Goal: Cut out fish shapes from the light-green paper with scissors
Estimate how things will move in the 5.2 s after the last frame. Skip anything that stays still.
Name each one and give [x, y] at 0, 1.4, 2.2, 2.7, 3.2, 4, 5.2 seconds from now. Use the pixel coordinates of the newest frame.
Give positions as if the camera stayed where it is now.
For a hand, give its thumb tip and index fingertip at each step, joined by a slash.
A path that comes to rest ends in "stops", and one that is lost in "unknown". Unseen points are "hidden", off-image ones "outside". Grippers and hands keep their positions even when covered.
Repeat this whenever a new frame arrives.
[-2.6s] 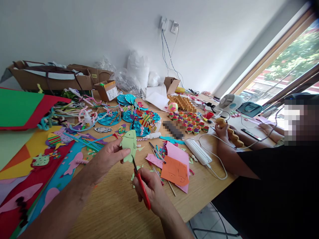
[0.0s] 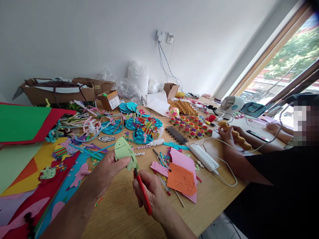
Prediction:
light-green paper fish: [125, 152] [128, 157] [130, 162] [140, 165] stops
red-handled scissors: [140, 182] [141, 186] [142, 187] [145, 183] [145, 183] [144, 185] [145, 186]
left hand: [131, 157]/[132, 161] [134, 158]/[133, 165] [133, 154]/[130, 157] [141, 160]/[138, 159] [139, 160]/[134, 166] [140, 159]/[136, 166] [139, 159]/[135, 169]
right hand: [127, 180]/[139, 192] [129, 181]/[143, 194] [130, 182]/[138, 194] [140, 176]/[138, 192] [139, 177]/[137, 193] stops

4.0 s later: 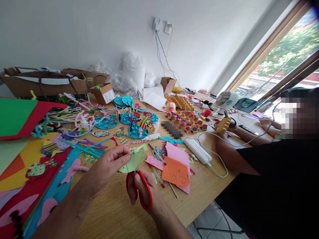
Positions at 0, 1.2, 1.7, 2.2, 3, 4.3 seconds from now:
red-handled scissors: [138, 179] [138, 180] [139, 180] [140, 180] [141, 182] [145, 179]
right hand: [134, 173]/[130, 188] [132, 173]/[130, 189] [135, 173]/[132, 191] [135, 172]/[133, 191] [135, 174]/[135, 193] [134, 172]/[140, 187]

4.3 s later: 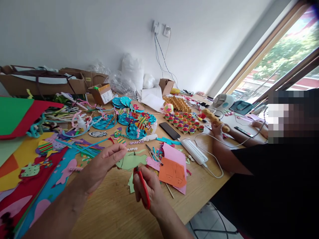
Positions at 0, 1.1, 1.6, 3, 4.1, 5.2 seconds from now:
light-green paper fish: [131, 162] [127, 161] [127, 162] [125, 165] [125, 158] [123, 163]
left hand: [128, 151]/[126, 159] [130, 154]/[127, 158] [131, 154]/[128, 159] [130, 157]/[126, 160] [132, 159]/[128, 165] [130, 162]/[126, 165]
right hand: [131, 172]/[137, 186] [128, 172]/[130, 187] [131, 172]/[131, 188] [128, 176]/[135, 195] [133, 176]/[132, 190] [130, 178]/[133, 194]

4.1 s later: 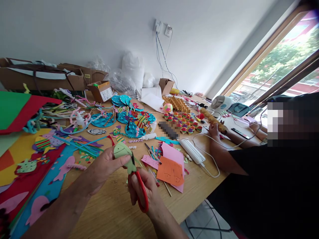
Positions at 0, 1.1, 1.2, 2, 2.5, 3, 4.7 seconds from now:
light-green paper fish: [125, 155] [122, 161] stops
right hand: [133, 173]/[131, 188] [130, 175]/[132, 191] [128, 176]/[134, 193] [127, 177]/[133, 192] [125, 179]/[136, 192] [124, 180]/[137, 192] [123, 180]/[134, 192]

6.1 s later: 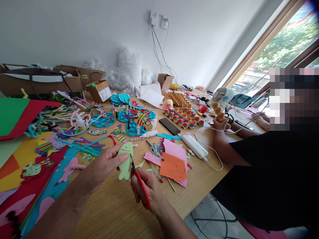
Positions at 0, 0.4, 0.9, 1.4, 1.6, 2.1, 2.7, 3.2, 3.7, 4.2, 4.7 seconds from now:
red-handled scissors: [138, 177] [137, 178] [136, 177] [137, 177] [137, 177] [137, 176] [136, 175] [136, 175] [135, 174] [133, 169] [133, 168]
left hand: [131, 153]/[129, 159] [129, 155]/[127, 160] [129, 154]/[127, 159] [132, 154]/[132, 156] [132, 154]/[132, 157] [132, 152]/[129, 157] [130, 152]/[128, 158] [130, 152]/[128, 159] [130, 150]/[127, 158] [125, 147]/[124, 154] [127, 148]/[125, 156]
right hand: [127, 174]/[135, 187] [125, 177]/[136, 190] [124, 177]/[134, 188] [129, 173]/[131, 186] [127, 174]/[133, 187] [128, 171]/[131, 184] [126, 172]/[132, 184] [127, 171]/[132, 184] [125, 170]/[130, 182] [123, 165]/[129, 178] [122, 166]/[128, 178]

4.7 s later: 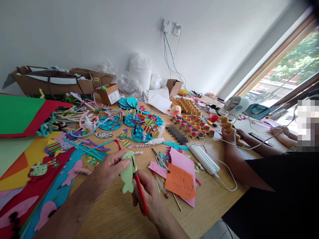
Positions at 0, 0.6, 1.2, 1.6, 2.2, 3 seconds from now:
light-green paper fish: [127, 171] [127, 172] [127, 173] [126, 174] [127, 176] [124, 179]
left hand: [133, 159]/[131, 167] [134, 161]/[131, 168] [133, 159]/[130, 169] [131, 160]/[128, 168] [131, 161]/[129, 169] [133, 159]/[123, 168]

